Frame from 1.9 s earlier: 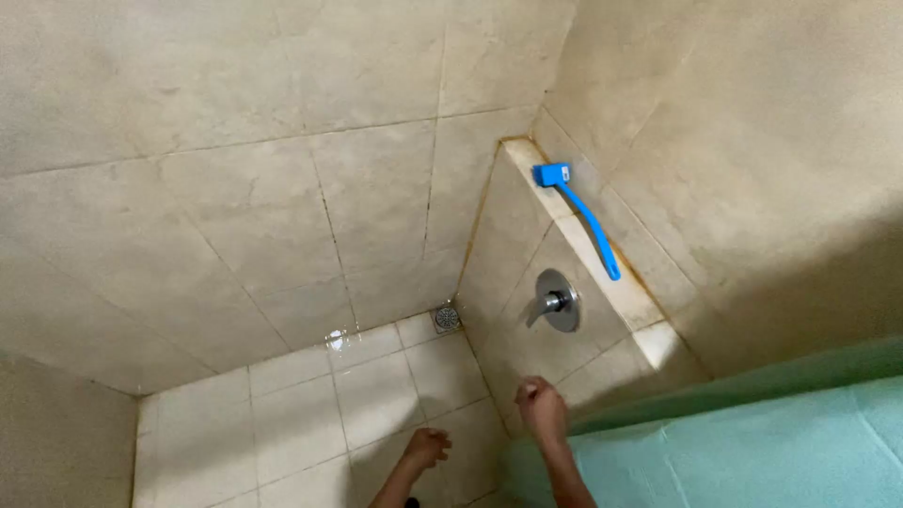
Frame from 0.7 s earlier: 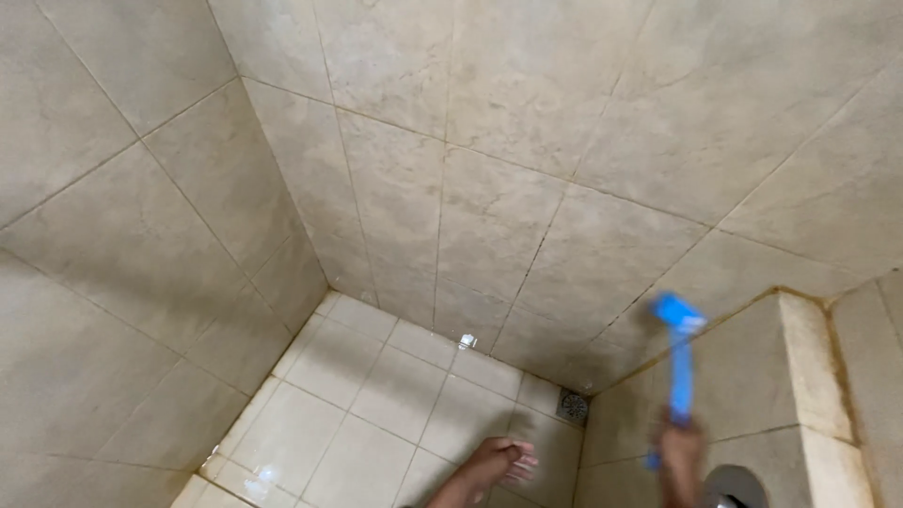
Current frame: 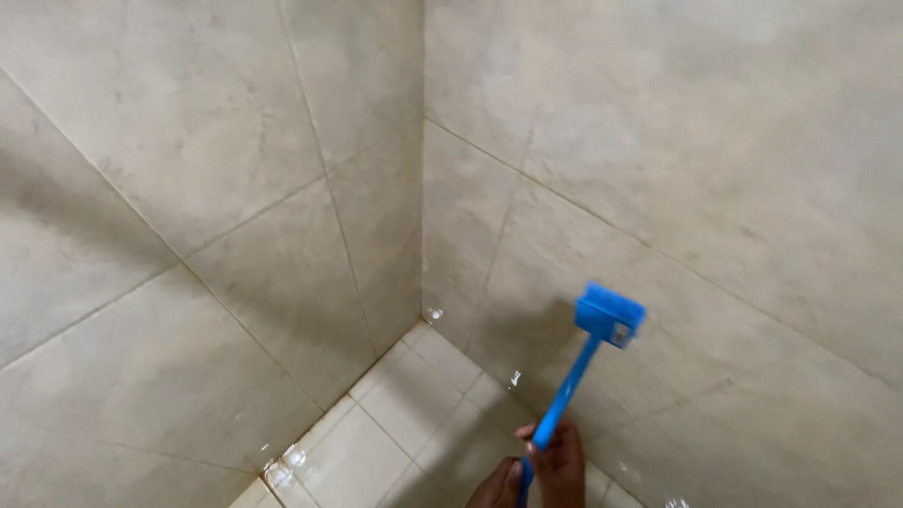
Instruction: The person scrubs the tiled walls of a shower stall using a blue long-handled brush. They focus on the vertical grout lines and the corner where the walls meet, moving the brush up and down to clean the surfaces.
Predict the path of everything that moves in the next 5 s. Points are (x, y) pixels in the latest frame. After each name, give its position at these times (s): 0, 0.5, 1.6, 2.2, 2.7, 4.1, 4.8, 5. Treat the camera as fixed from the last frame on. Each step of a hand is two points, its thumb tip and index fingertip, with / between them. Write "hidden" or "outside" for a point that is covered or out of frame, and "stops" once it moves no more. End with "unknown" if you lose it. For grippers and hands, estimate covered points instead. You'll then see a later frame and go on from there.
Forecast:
blue long-handled brush: (573, 378) (513, 264) (448, 145) (503, 190) (562, 264) (540, 186) (561, 213) (576, 223)
left hand: (519, 457)/(523, 453) (487, 347)/(493, 361) (436, 195)/(443, 211) (462, 243)/(464, 258) (502, 312)/(502, 322) (513, 234)/(515, 252) (527, 269)/(528, 286) (532, 278)/(532, 294)
right hand: (538, 432)/(547, 410) (503, 287)/(491, 289) (444, 151)/(434, 156) (495, 194)/(486, 193) (562, 270)/(554, 261) (541, 189)/(530, 187) (563, 214)/(551, 210) (574, 227)/(563, 222)

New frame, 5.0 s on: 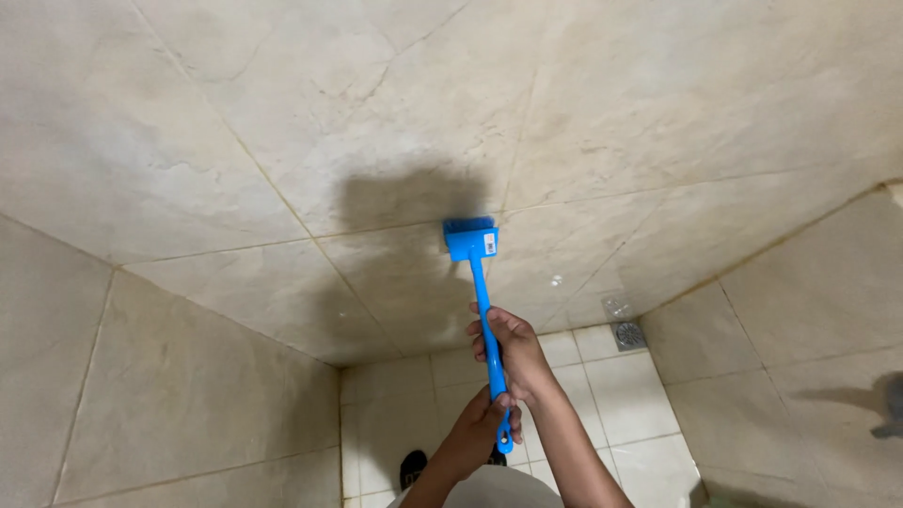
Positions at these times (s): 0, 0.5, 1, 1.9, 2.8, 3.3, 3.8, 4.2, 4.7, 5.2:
blue long-handled brush: (483, 301) (496, 309) (464, 312) (400, 297) (377, 289) (374, 299) (394, 307) (478, 332) (678, 448) outside
left hand: (505, 393)/(518, 405) (514, 404)/(522, 417) (491, 403)/(501, 414) (437, 390)/(450, 396) (412, 380)/(428, 383) (407, 376)/(422, 389) (427, 379)/(444, 392) (508, 423)/(511, 420) outside outside
right hand: (491, 314)/(471, 310) (503, 324)/(484, 317) (474, 323)/(455, 318) (415, 312)/(400, 305) (391, 305)/(377, 298) (387, 310)/(374, 305) (406, 317)/(393, 312) (485, 342)/(474, 341) (652, 468)/(653, 456) outside

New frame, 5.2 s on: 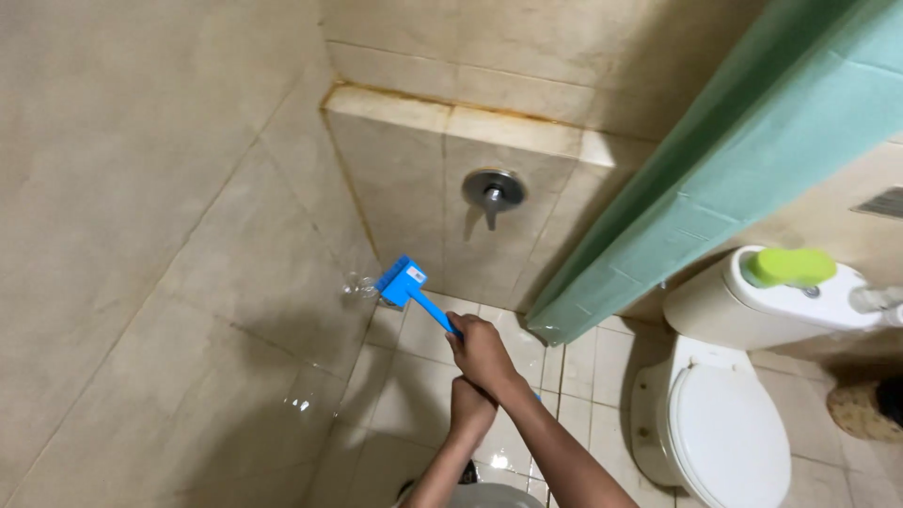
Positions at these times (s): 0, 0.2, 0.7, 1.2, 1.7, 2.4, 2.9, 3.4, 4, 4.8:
blue long-handled brush: (436, 313) (452, 281) (462, 158) (464, 99) (466, 94) (468, 86) stops
left hand: (500, 383)/(499, 388) (507, 352)/(508, 353) (515, 233)/(514, 238) (517, 169)/(515, 168) (504, 178)/(502, 181) (445, 297)/(440, 296) (472, 230)/(459, 212) (477, 241)/(460, 217) (469, 242)/(455, 216) (473, 175)/(463, 152)
right hand: (448, 336)/(445, 318) (460, 301)/(455, 286) (473, 186)/(470, 178) (476, 127)/(466, 118) (481, 126)/(471, 106) (510, 262)/(508, 246) (513, 230)/(521, 210) (505, 232)/(517, 204) (500, 235)/(503, 204) (504, 160)/(507, 129)

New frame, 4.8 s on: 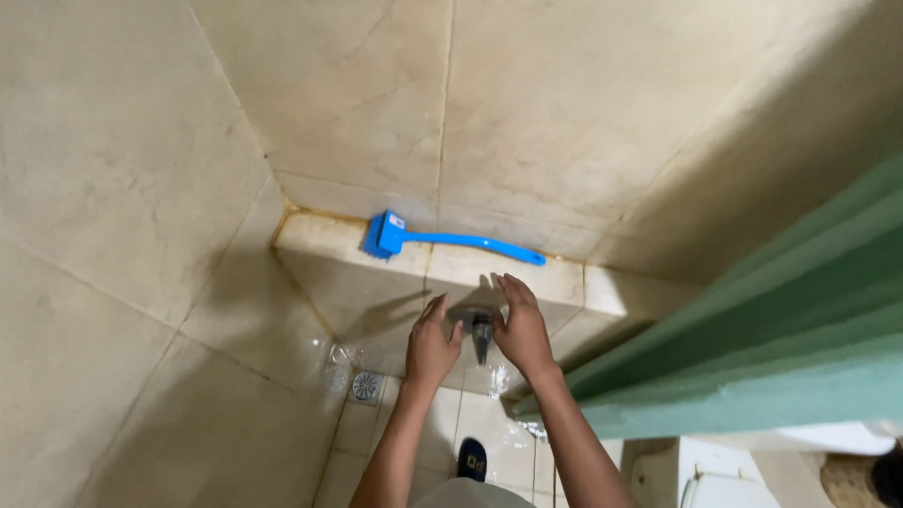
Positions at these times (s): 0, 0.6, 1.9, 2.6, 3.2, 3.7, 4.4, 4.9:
blue long-handled brush: (442, 238) (443, 201) (292, 363) outside outside outside outside outside
left hand: (459, 325)/(444, 293) (446, 234)/(437, 209) (307, 355)/(311, 353) outside outside outside outside outside
right hand: (497, 313)/(499, 275) (490, 238)/(481, 211) (353, 394)/(333, 371) outside outside outside outside outside

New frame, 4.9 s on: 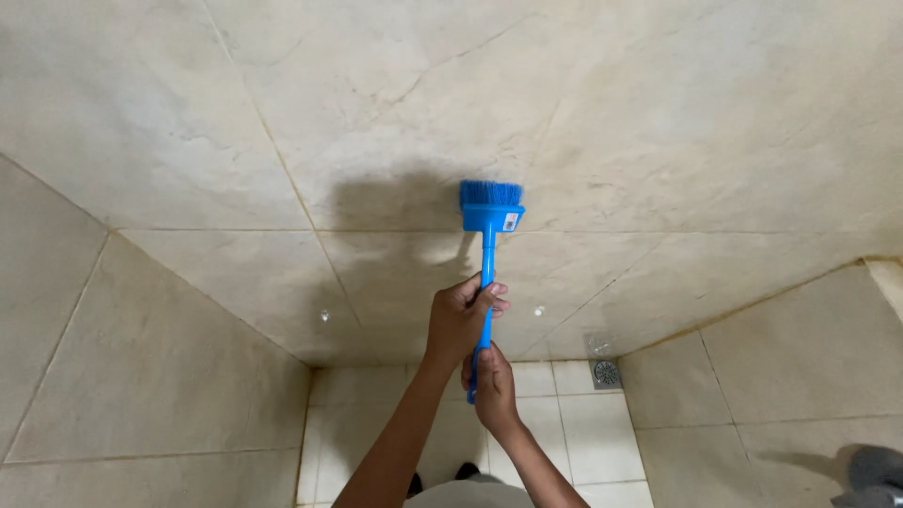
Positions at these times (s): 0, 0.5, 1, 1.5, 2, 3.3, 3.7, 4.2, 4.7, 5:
blue long-handled brush: (488, 268) (470, 273) (473, 271) (458, 267) (443, 271) (425, 267) (411, 274) (401, 273) (388, 273) (384, 271)
left hand: (493, 286)/(502, 284) (476, 290)/(482, 284) (475, 292)/(484, 291) (462, 286)/(470, 285) (447, 289)/(453, 280) (427, 287)/(436, 279) (415, 289)/(424, 282) (404, 286)/(413, 278) (391, 286)/(401, 279) (387, 284)/(396, 272)
right hand: (487, 349)/(470, 363) (469, 351)/(453, 361) (467, 350)/(451, 363) (455, 345)/(438, 353) (440, 345)/(424, 354) (427, 342)/(411, 358) (417, 345)/(402, 362) (407, 345)/(390, 360) (397, 343)/(380, 360) (395, 344)/(376, 360)

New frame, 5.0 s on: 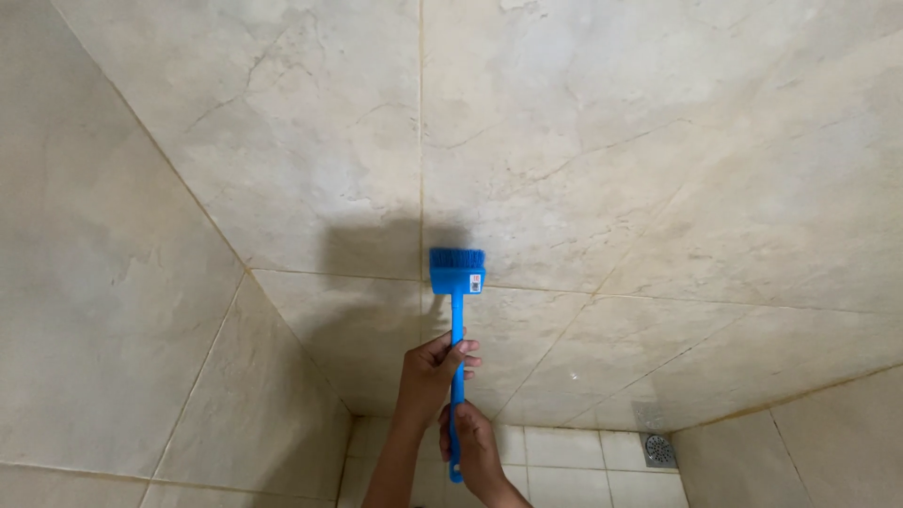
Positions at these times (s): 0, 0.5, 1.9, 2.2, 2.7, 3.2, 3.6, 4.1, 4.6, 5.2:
blue long-handled brush: (457, 332) (466, 338) (531, 365) (531, 368) (533, 370) (539, 367) (545, 365) (549, 361) (557, 361) (558, 361)
left hand: (463, 345)/(469, 334) (470, 354)/(477, 343) (539, 381)/(543, 371) (540, 384)/(544, 374) (541, 385)/(545, 380) (548, 381)/(551, 374) (554, 380)/(557, 372) (558, 376)/(560, 367) (565, 375)/(567, 367) (567, 377)/(572, 372)
right hand: (465, 405)/(443, 421) (471, 416)/(449, 433) (526, 436)/(505, 450) (526, 439)/(506, 454) (530, 439)/(510, 454) (538, 435)/(517, 449) (544, 432)/(522, 448) (547, 428)/(526, 443) (555, 429)/(534, 444) (564, 429)/(545, 448)

